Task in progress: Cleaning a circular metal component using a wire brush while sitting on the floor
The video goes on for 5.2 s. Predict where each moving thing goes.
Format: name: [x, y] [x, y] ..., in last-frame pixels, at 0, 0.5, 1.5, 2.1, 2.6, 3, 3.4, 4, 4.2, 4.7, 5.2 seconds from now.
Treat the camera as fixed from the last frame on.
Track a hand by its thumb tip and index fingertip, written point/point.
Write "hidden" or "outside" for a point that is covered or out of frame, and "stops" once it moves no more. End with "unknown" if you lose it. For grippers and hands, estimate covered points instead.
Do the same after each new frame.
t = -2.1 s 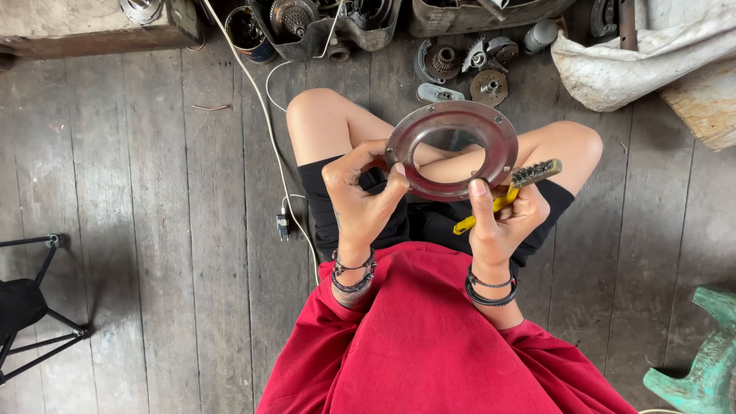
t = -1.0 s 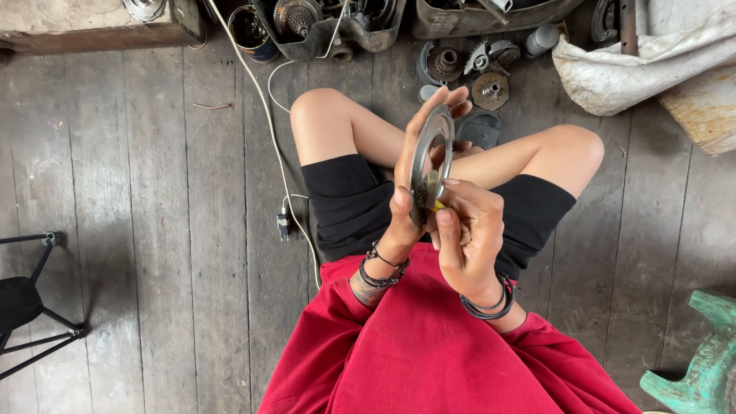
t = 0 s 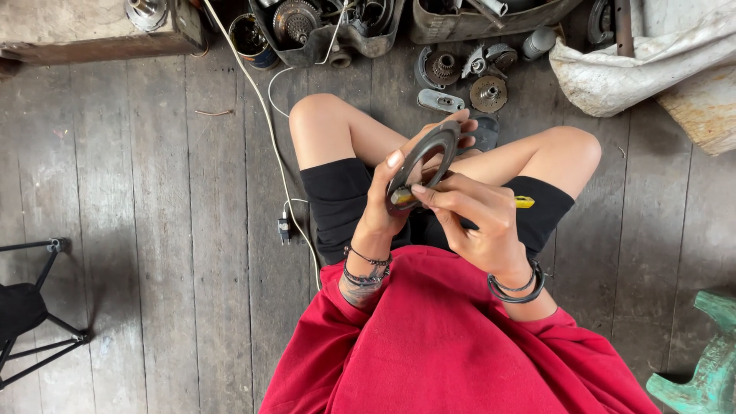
circular metal ring plate: [423, 167] [428, 166] [437, 170] [433, 171] [420, 178] [421, 179] [420, 175] [435, 179] [438, 182] [442, 188] [440, 188]
yellow-handled wire brush: [462, 199] [478, 194] [563, 133] [532, 146] [465, 186] [465, 176] [482, 168] [465, 181] [470, 187] [472, 197] [470, 207]
left hand: [404, 161]/[462, 111] [413, 148]/[468, 114] [430, 162]/[467, 114] [416, 174]/[466, 116] [407, 188]/[459, 110] [386, 212]/[470, 123] [389, 216]/[438, 109] [423, 241]/[464, 129] [424, 245]/[465, 134] [431, 249]/[468, 138] [430, 244]/[468, 140]
right hand: [428, 191]/[415, 196] [442, 184]/[430, 196] [479, 152]/[454, 160] [466, 165]/[443, 169] [440, 176]/[424, 168] [458, 162]/[446, 144] [478, 159]/[491, 127] [464, 174]/[475, 136] [475, 170]/[485, 135] [477, 176]/[499, 138] [462, 197]/[476, 180]

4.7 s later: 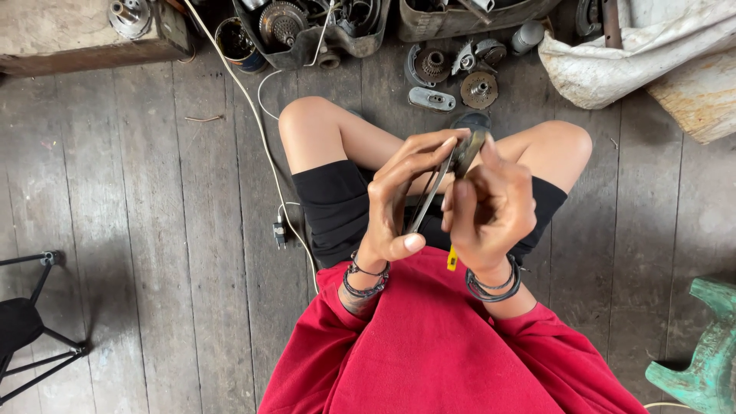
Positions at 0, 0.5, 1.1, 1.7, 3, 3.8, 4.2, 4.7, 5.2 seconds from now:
circular metal ring plate: [431, 190] [430, 191] [421, 190] [416, 186] [412, 197] [412, 199] [412, 198] [411, 180] [433, 184]
yellow-handled wire brush: [462, 198] [461, 208] [444, 210] [432, 226] [445, 203] [448, 196] [452, 190] [507, 178] [474, 216]
left hand: [422, 251]/[456, 139] [421, 246]/[456, 141] [398, 223]/[449, 143] [393, 225]/[440, 133] [386, 221]/[441, 145] [393, 221]/[444, 139] [400, 220]/[448, 139] [347, 178]/[427, 118] [378, 173]/[445, 136]
right hand: [466, 177]/[486, 138] [453, 198]/[466, 181] [429, 206]/[444, 185] [414, 222]/[427, 199] [436, 198]/[446, 172] [443, 192]/[451, 165] [447, 187]/[454, 158] [530, 149]/[552, 117] [476, 203]/[460, 190]

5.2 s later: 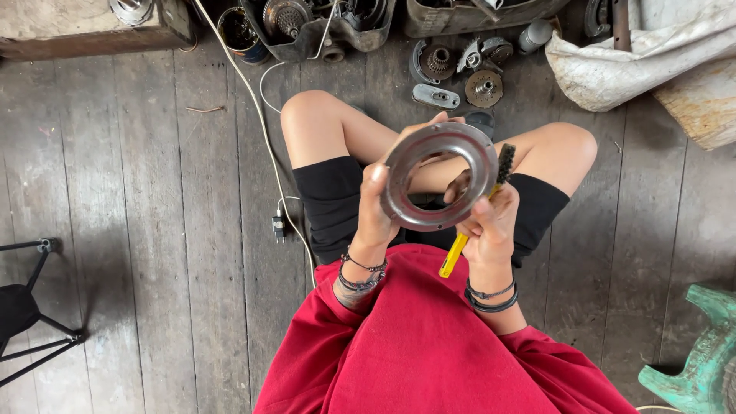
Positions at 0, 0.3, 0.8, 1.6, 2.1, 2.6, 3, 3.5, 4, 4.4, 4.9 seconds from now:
circular metal ring plate: [439, 177] [448, 177] [433, 188] [414, 172] [414, 166] [392, 160] [392, 163] [379, 168] [381, 169] [377, 167] [366, 163]
yellow-handled wire brush: [478, 212] [494, 203] [488, 200] [490, 186] [492, 182] [482, 197] [467, 178] [443, 191] [454, 187] [457, 180] [445, 190]
left hand: [385, 164]/[454, 128] [413, 155]/[411, 138] [405, 154]/[392, 163] [363, 128]/[372, 170] [349, 158]/[400, 129] [313, 163]/[400, 83] [325, 163]/[403, 89] [315, 162]/[387, 98] [318, 159]/[392, 104] [314, 162]/[385, 98] [311, 167]/[358, 96]
right hand: [481, 198]/[465, 185] [479, 182]/[465, 176] [458, 182]/[456, 196] [466, 173]/[462, 159] [472, 161]/[465, 153] [504, 177]/[455, 169] [458, 176]/[471, 169] [426, 191]/[445, 194] [429, 185]/[445, 186] [438, 178]/[454, 180] [427, 187]/[440, 188]

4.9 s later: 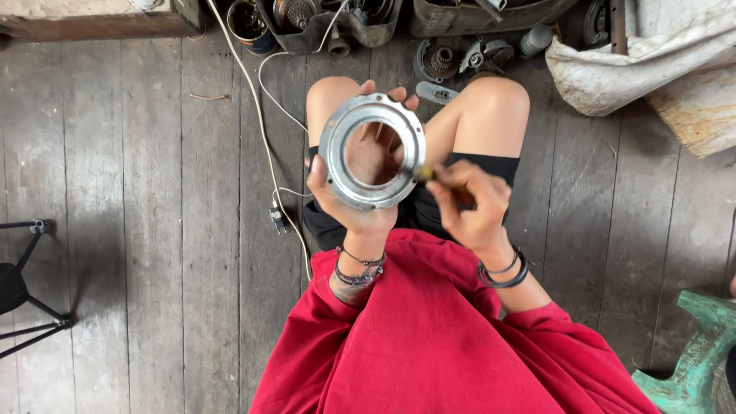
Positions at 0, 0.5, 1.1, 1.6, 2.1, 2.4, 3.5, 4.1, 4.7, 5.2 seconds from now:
circular metal ring plate: [373, 152] [372, 157] [392, 163] [384, 164] [386, 161] [385, 164] [394, 156] [380, 173] [390, 162] [396, 162]
yellow-handled wire brush: [449, 183] [447, 215] [471, 217] [461, 223] [467, 214] [467, 216] [457, 208] [452, 223] [470, 204] [463, 206]
left hand: [319, 153]/[369, 85] [323, 176]/[354, 93] [345, 179]/[371, 99] [339, 180]/[365, 100] [340, 188]/[365, 100] [342, 192]/[364, 100] [354, 195]/[383, 116] [341, 215]/[362, 152] [343, 192]/[376, 98] [339, 197]/[384, 98]
right hand: [431, 180]/[444, 181] [419, 212]/[431, 214] [436, 214]/[451, 217] [427, 222]/[444, 222] [438, 209]/[448, 211] [436, 212]/[449, 214] [436, 201]/[448, 200] [440, 216]/[452, 222] [451, 203]/[465, 198] [444, 208]/[456, 200]

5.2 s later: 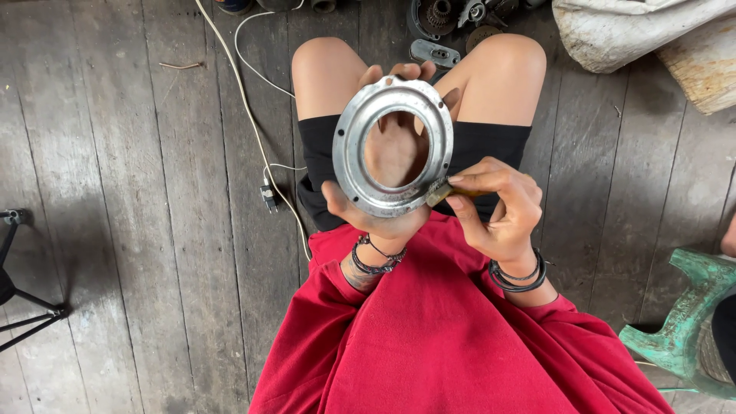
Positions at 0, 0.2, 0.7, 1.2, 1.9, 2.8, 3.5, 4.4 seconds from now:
circular metal ring plate: [393, 147] [404, 132] [394, 161] [378, 172] [400, 178] [398, 152] [396, 151] [433, 147]
yellow-handled wire brush: [466, 190] [493, 163] [495, 170] [493, 170] [487, 183] [484, 162] [453, 221] [459, 217]
left hand: [331, 190]/[376, 71] [332, 149]/[399, 49] [311, 178]/[361, 97] [319, 207]/[335, 117] [349, 218]/[376, 122] [332, 160]/[372, 83] [340, 145]/[372, 84] [401, 124]/[442, 68]
right hand: [445, 192]/[459, 184] [456, 177]/[468, 170] [444, 209]/[455, 183] [434, 205]/[456, 192] [419, 227]/[439, 207] [444, 184]/[451, 173] [428, 210]/[426, 208] [430, 207]/[431, 204]

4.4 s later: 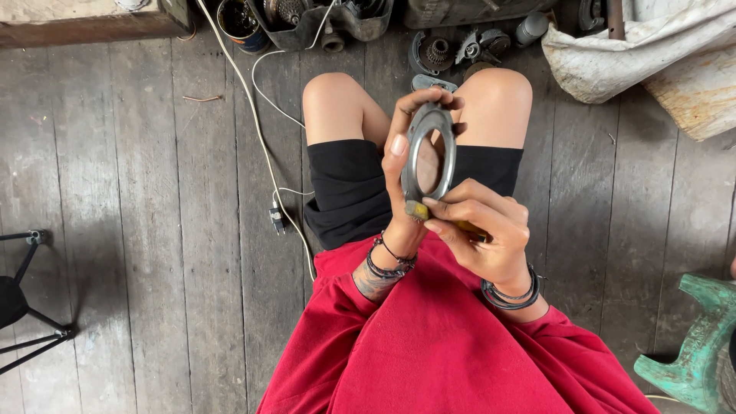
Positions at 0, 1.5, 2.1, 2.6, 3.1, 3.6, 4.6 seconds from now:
circular metal ring plate: [429, 159] [398, 169] [393, 175] [392, 174] [392, 175] [385, 177] [381, 177]
yellow-handled wire brush: [453, 222] [459, 217] [460, 222] [463, 215] [470, 197] [460, 213] [454, 213]
left hand: [399, 137]/[436, 90] [350, 164]/[374, 119] [350, 186]/[369, 133] [342, 179]/[361, 131] [340, 183]/[363, 131] [329, 191]/[346, 139] [328, 196]/[341, 143]
right hand: [426, 212]/[428, 211] [437, 207]/[440, 212] [439, 217]/[447, 218] [444, 210]/[453, 211] [454, 192]/[463, 193] [439, 209]/[452, 212] [437, 209]/[450, 212]

